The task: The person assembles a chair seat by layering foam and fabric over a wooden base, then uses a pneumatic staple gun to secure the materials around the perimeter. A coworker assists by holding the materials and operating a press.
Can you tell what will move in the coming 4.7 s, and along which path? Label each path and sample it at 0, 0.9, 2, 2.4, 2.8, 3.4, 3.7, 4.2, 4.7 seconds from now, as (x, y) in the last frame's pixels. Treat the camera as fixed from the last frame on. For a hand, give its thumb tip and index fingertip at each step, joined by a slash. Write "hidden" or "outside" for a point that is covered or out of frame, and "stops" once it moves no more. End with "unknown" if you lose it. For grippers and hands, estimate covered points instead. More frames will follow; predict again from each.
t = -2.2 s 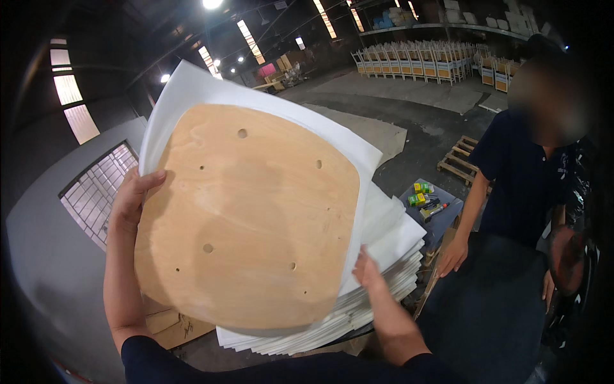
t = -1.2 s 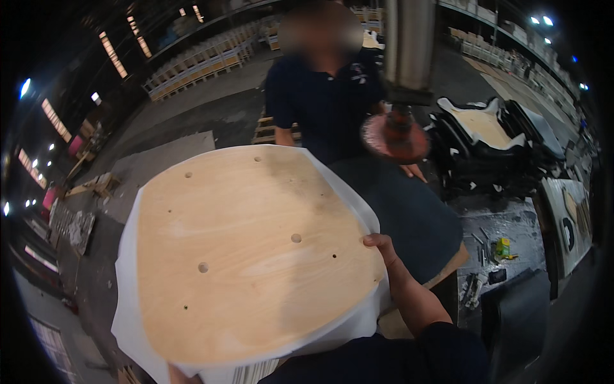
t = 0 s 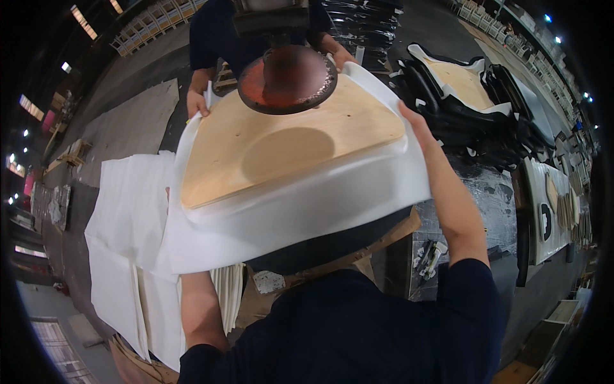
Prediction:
plywood seat base with white foam padding: (291, 149) (314, 170) (308, 173) (308, 174) (314, 177) (312, 177) (309, 177) (310, 173) (311, 171)
black upholstery cover: (326, 248) hidden hidden (317, 270) (317, 272) (320, 269) hidden hidden hidden
left hand: (163, 191)/(183, 174) (239, 225)/(244, 221) (251, 235)/(240, 224) (231, 237)/(228, 231) (246, 256)/(248, 256) (234, 228)/(236, 224) (232, 231)/(232, 229) (237, 228)/(232, 227) (237, 223)/(239, 232)
right hand: (393, 106)/(372, 110) (389, 174)/(388, 165) (383, 184)/(397, 186) (397, 167)/(395, 171) (405, 190)/(404, 187) (394, 173)/(394, 172) stops

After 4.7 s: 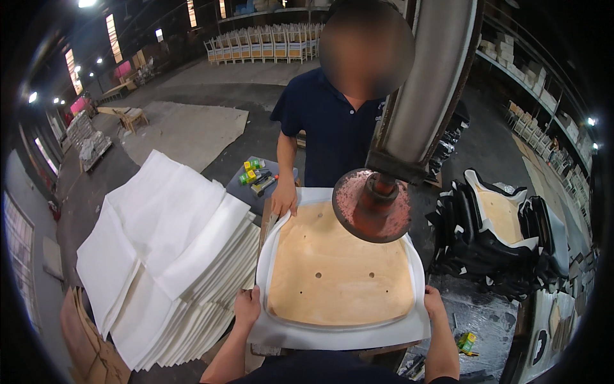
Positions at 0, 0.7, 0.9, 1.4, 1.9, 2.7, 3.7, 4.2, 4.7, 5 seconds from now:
black upholstery cover: hidden hidden hidden hidden hidden (337, 355) (336, 349) (340, 342) (334, 333) (337, 326)
left hand: (260, 286)/(256, 293) (251, 287)/(252, 289) (256, 292)/(252, 286) (259, 290)/(258, 290) (257, 287)/(257, 291) (258, 284)/(259, 286) (257, 287)/(261, 294) (258, 287)/(258, 298) (268, 293)/(258, 297) (279, 276)/(270, 280)

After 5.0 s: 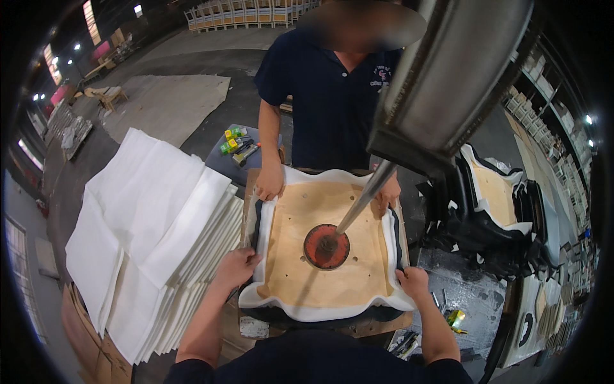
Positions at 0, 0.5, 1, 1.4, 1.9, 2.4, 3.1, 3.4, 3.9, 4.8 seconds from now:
black upholstery cover: (326, 321) (318, 319) (318, 319) (318, 319) (318, 319) (281, 319) (274, 317) (275, 321) (284, 322) (332, 322)
left hand: (262, 258)/(252, 262) (299, 275)/(296, 254) (300, 275)/(297, 253) (290, 299)/(293, 282) (230, 303)/(232, 302) (249, 296)/(244, 300) (258, 294)/(254, 306) (257, 289)/(256, 300) (247, 287)/(252, 298) (365, 317)/(367, 331)
right hand: (394, 271)/(404, 278) (366, 210)/(368, 199) (335, 201)/(327, 190) (352, 232)/(349, 222) (359, 330)/(353, 332) (266, 321)/(259, 321) (257, 297)/(244, 308) (254, 297)/(245, 312) (292, 327)/(290, 331) (390, 313)/(394, 305)

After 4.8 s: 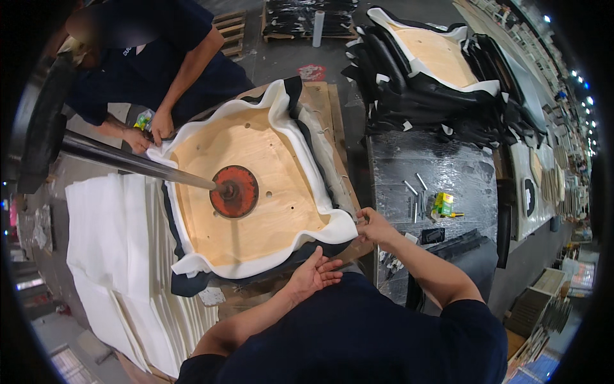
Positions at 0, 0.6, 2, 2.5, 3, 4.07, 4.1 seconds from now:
black upholstery cover: (269, 272) (277, 268) (258, 279) (248, 276) (246, 269) (248, 277) (249, 274)
left hand: (318, 246)/(329, 259) (330, 240)/(342, 254) (218, 274)/(242, 278) (216, 267)/(231, 268) (226, 263)/(241, 264) (228, 273)/(248, 281) (234, 275)/(253, 281)
right hand: (349, 230)/(355, 217) (339, 225)/(342, 240) (300, 257)/(296, 268) (295, 260)/(293, 266) (272, 249)/(267, 258) (293, 258)/(292, 277) (301, 254)/(297, 273)

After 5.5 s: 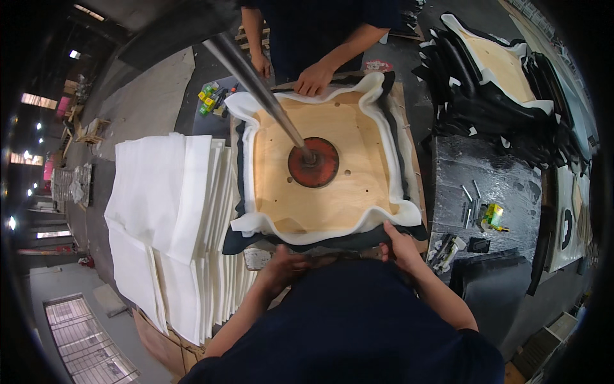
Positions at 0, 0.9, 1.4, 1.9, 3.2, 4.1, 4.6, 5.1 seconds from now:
black upholstery cover: (326, 244) (338, 241) (343, 232) (336, 241) (363, 221) (335, 245) (336, 241) (339, 240)
gray pneumatic staple gun: (446, 252) (446, 252) (447, 246) (442, 251) (399, 261) (382, 219) (380, 217) (379, 215)
left hand: (283, 244)/(303, 257) (256, 226)/(262, 235) (326, 245)/(330, 229) (335, 260)/(335, 244) (356, 219)/(350, 215) (360, 214)/(354, 212) (361, 208)/(357, 210) (362, 209)/(362, 207)
right hand: (385, 219)/(381, 243) (429, 248)/(420, 256) (443, 252)/(450, 251) (439, 251)/(452, 247) (383, 265)/(393, 255) (368, 222)/(376, 224) stops

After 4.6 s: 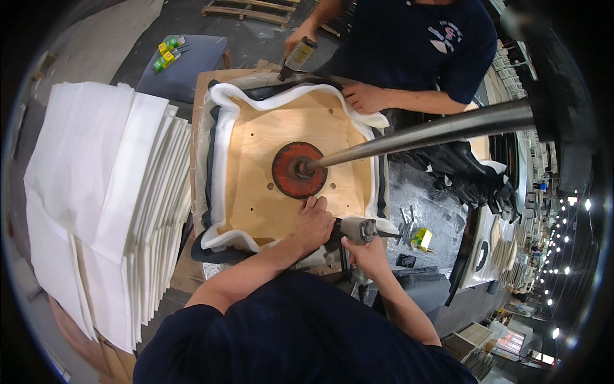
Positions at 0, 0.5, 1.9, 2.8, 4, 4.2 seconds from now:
black upholstery cover: (302, 252) (305, 251) (300, 236) (296, 236) (298, 233) (312, 233)
gray pneumatic staple gun: (356, 236) (357, 234) (356, 223) (355, 240) (302, 246) (332, 267)
left hand: (333, 223)/(327, 223) (333, 223)/(332, 221) (279, 250)/(270, 241) (282, 230)/(274, 228) (283, 226)/(280, 220) (301, 227)/(296, 220)
right hand: (341, 238)/(346, 242) (342, 235)/(346, 238) (338, 231)/(348, 227) (337, 247)/(344, 241) (288, 255)/(295, 246) (317, 265)/(320, 258)

